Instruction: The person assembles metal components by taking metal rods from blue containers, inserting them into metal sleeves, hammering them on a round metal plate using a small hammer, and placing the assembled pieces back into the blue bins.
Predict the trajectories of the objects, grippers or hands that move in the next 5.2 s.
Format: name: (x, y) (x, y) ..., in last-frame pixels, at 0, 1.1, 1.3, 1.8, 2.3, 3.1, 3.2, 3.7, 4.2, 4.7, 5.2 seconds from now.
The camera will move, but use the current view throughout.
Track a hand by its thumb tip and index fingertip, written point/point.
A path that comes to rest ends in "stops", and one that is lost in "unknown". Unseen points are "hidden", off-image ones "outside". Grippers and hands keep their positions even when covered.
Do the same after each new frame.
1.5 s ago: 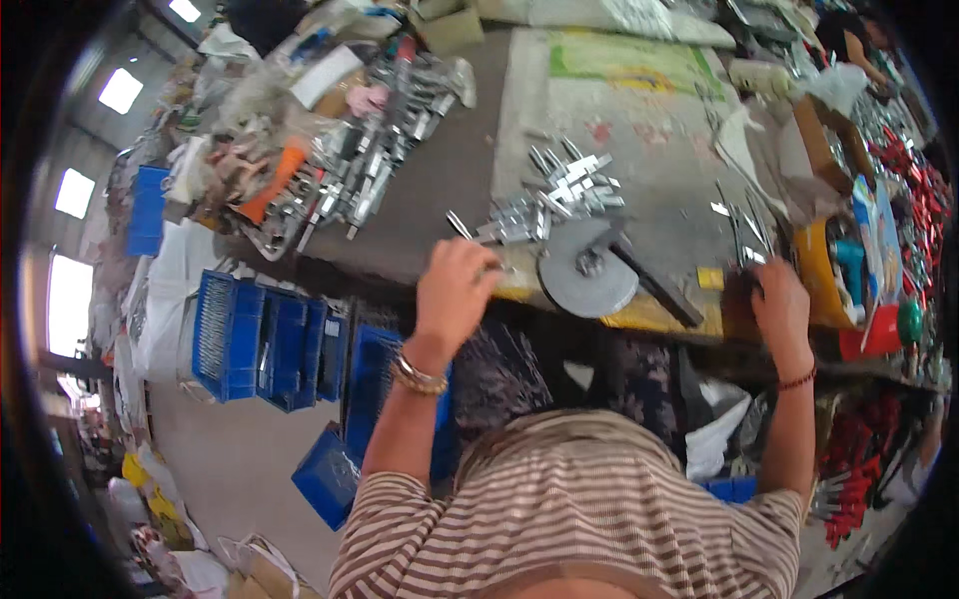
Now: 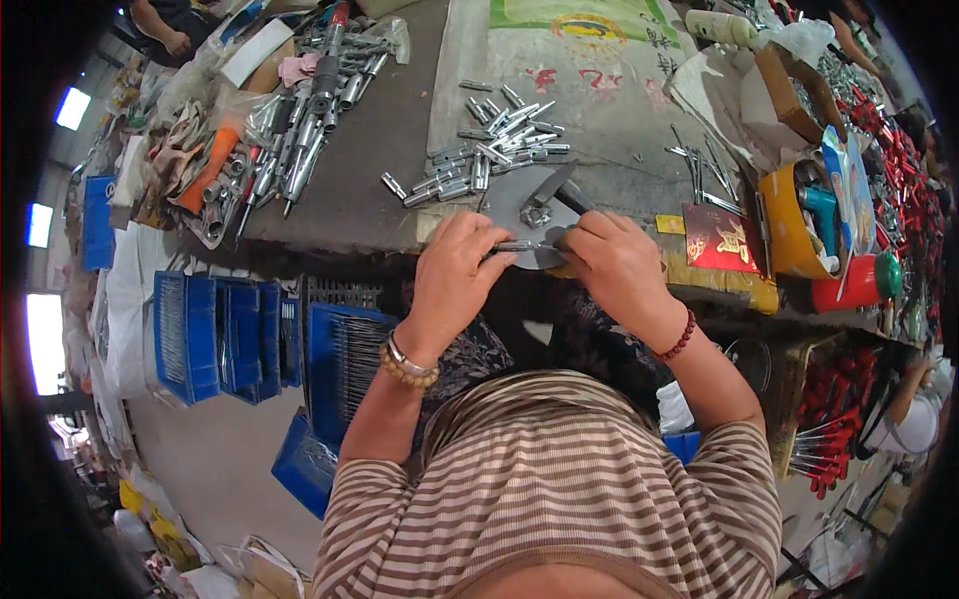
small dark-handled hammer: (569, 201) (569, 201) (569, 201) (569, 201) hidden hidden hidden hidden (597, 199) (599, 221) (577, 246)
chrome metal sleeve: (506, 246) (510, 242) (499, 245) (520, 247) (521, 242) (514, 239) (516, 241) (523, 229) (528, 240) (522, 241) (518, 247)
thin metal rod: (538, 246) (557, 246) (545, 249) (563, 249) (541, 244) (529, 241) (528, 242) (548, 242) (565, 242) (555, 246) (545, 250)
left hand: (505, 253)/(505, 238) (506, 250)/(504, 240) (494, 252)/(493, 243) (514, 250)/(509, 243) (511, 249)/(506, 242) (503, 246)/(502, 240) (503, 251)/(502, 248) (517, 244)/(515, 240) (523, 243)/(516, 238) (510, 251)/(502, 245) (514, 248)/(509, 239)
right hand: (573, 256)/(572, 249) (635, 176)/(642, 172) (633, 157)/(640, 152) (595, 191)/(599, 179) (547, 226)/(535, 189) (537, 231)/(521, 198) (542, 237)/(520, 207) (556, 248)/(525, 212) (611, 222)/(609, 195) (606, 248)/(605, 216) (595, 269)/(579, 248)

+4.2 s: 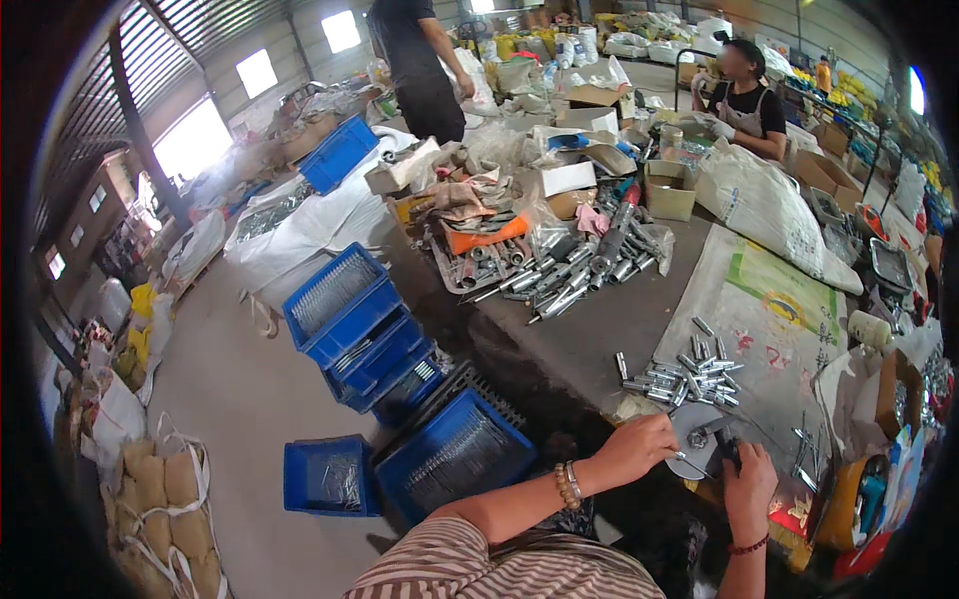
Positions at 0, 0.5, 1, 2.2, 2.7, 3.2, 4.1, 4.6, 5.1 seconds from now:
small dark-handled hammer: (730, 449) (728, 464) (707, 473) (718, 456) stops
chrome metal sleeve: (676, 455) (674, 454) (669, 456) (672, 452) (655, 448) (471, 460) hidden hidden hidden
thin metal rod: (698, 469) (691, 468) (684, 468) (667, 484) (649, 487) hidden hidden hidden hidden
left hand: (672, 456)/(669, 450) (663, 456)/(660, 450) (666, 455)/(667, 448) (654, 455)/(660, 429) (651, 467)/(643, 436) (476, 459)/(466, 447) (467, 416)/(459, 416) (600, 372)/(604, 353) (620, 367)/(616, 358)
right hand: (730, 469)/(740, 450) (723, 483)/(735, 461) (709, 494)/(709, 475) (663, 504)/(673, 499) (645, 511)/(651, 497) (710, 466)/(710, 455) (707, 472)/(706, 460) (690, 474)/(687, 467) (694, 473)/(690, 464)

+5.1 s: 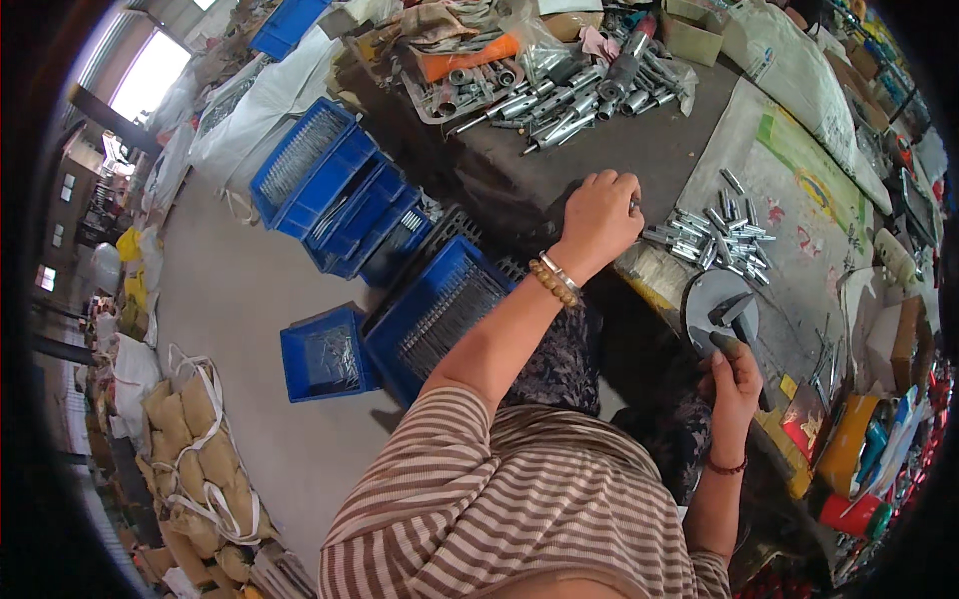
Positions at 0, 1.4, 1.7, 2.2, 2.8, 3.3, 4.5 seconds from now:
chrome metal sleeve: (634, 202) (695, 321) stops
thin metal rod: hidden hidden (812, 328) (803, 327) (710, 340) (705, 336) (702, 339)
left hand: (637, 210)/(632, 199) (682, 326)/(689, 315) stops
right hand: (715, 354)/(712, 341) (822, 344)/(832, 339) (809, 347)/(819, 333) (807, 354)/(818, 334) (724, 363)/(728, 356) (716, 361)/(719, 355) (713, 344)/(720, 338)

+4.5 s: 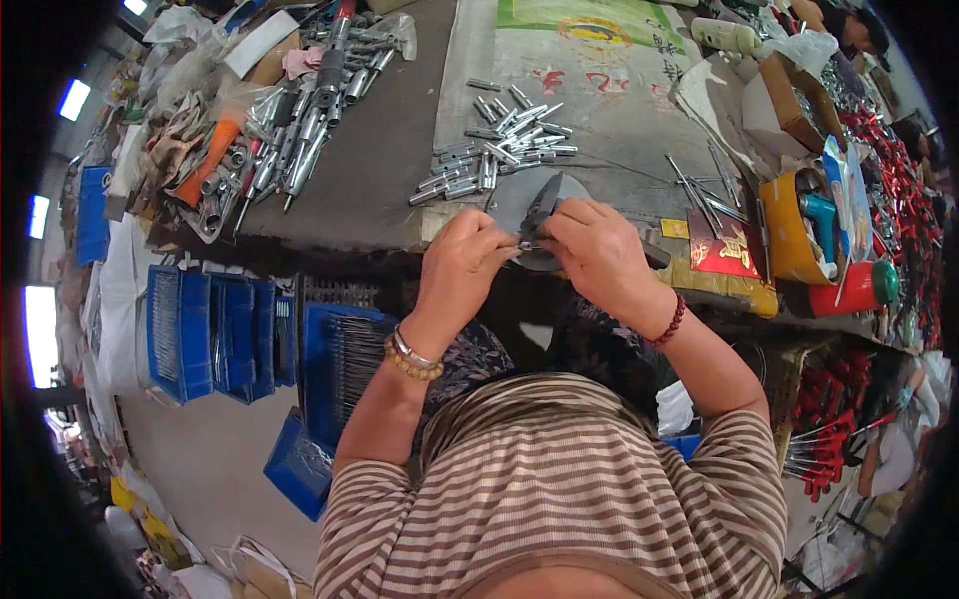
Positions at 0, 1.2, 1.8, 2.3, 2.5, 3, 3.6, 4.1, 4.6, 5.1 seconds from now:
chrome metal sleeve: (518, 246) hidden (522, 241) (519, 249) (510, 244) (481, 244) (357, 327) hidden hidden hidden
thin metal rod: (538, 249) hidden (552, 241) (545, 268) (537, 282) (509, 300) hidden hidden hidden hidden
left hand: (509, 252)/(508, 240) (512, 248)/(508, 242) (509, 252)/(506, 241) (505, 248)/(506, 227) (502, 257)/(493, 224) (488, 270)/(459, 235) (362, 328)/(350, 328) (313, 301)/(321, 297) (383, 157)/(359, 132) (388, 167)/(366, 142)
right hand: (552, 246)/(552, 236) (606, 237)/(602, 213) (601, 257)/(581, 231) (569, 289)/(576, 273) (553, 306)/(561, 287) (555, 294)/(556, 271) (598, 241)/(594, 223) (569, 258)/(564, 248) (647, 250)/(651, 229) (775, 79)/(781, 66)

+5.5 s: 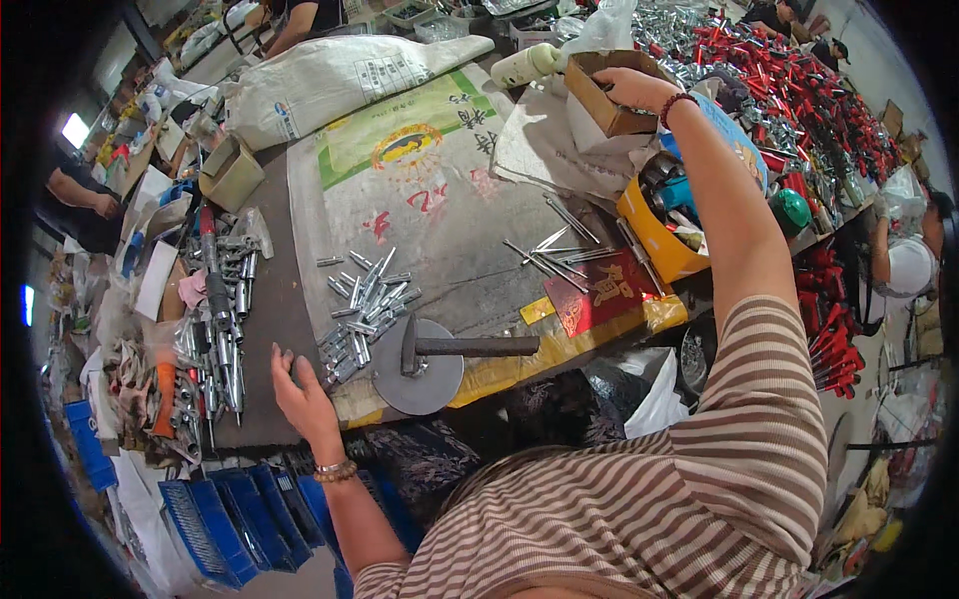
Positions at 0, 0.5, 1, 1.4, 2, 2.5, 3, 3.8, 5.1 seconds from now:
chrome metal sleeve: hidden hidden hidden hidden hidden hidden hidden (331, 381) (408, 390)
handful of small metal pins: hidden hidden hidden hidden (619, 82) (536, 197) (497, 297) stops
left hand: (299, 362)/(275, 347) (312, 368)/(282, 355) (320, 361)/(287, 349) (326, 360)/(291, 349) (314, 363)/(285, 349) (313, 364)/(285, 350) (313, 358)/(287, 344) (339, 384)/(327, 377) (408, 398)/(401, 387)
right hand: (600, 96)/(587, 84) (616, 112)/(615, 97) (632, 111)/(615, 91) (627, 106)/(621, 104) (617, 80)/(607, 75) (527, 200)/(520, 186) (503, 300)/(496, 284) (516, 269)/(525, 255) (460, 383)/(447, 378)

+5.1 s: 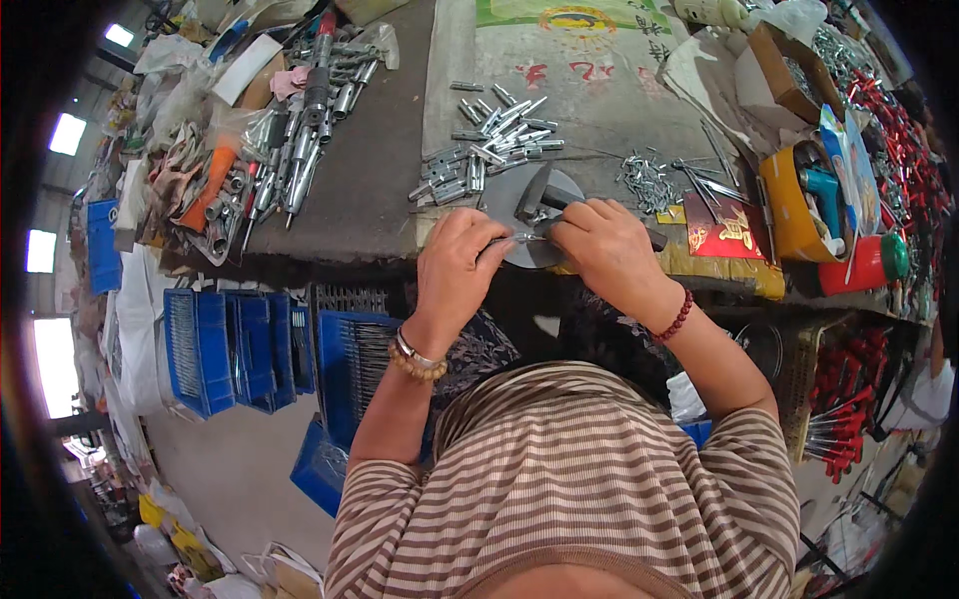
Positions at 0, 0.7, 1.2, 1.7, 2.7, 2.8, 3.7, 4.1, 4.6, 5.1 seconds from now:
small dark-handled hammer: (572, 204) (572, 204) (572, 204) (572, 204) (572, 204) (572, 204) (588, 213) (577, 220) (578, 234) (583, 205)
chrome metal sleeve: (509, 238) (514, 240) (511, 241) (513, 241) (519, 242) (519, 240) (539, 244) (514, 233) (522, 243) hidden
thin metal rod: (538, 237) (536, 238) (527, 239) (530, 240) (536, 241) (536, 240) (565, 244) (551, 231) (556, 244) hidden
right hand: (571, 250)/(561, 239) (566, 249)/(559, 240) (553, 259)/(550, 246) (680, 226)/(688, 214) (542, 240)/(543, 226) (542, 239)/(543, 225) (603, 226)/(598, 204) (594, 245)/(579, 217) (589, 260)/(563, 227) (596, 226)/(585, 189)

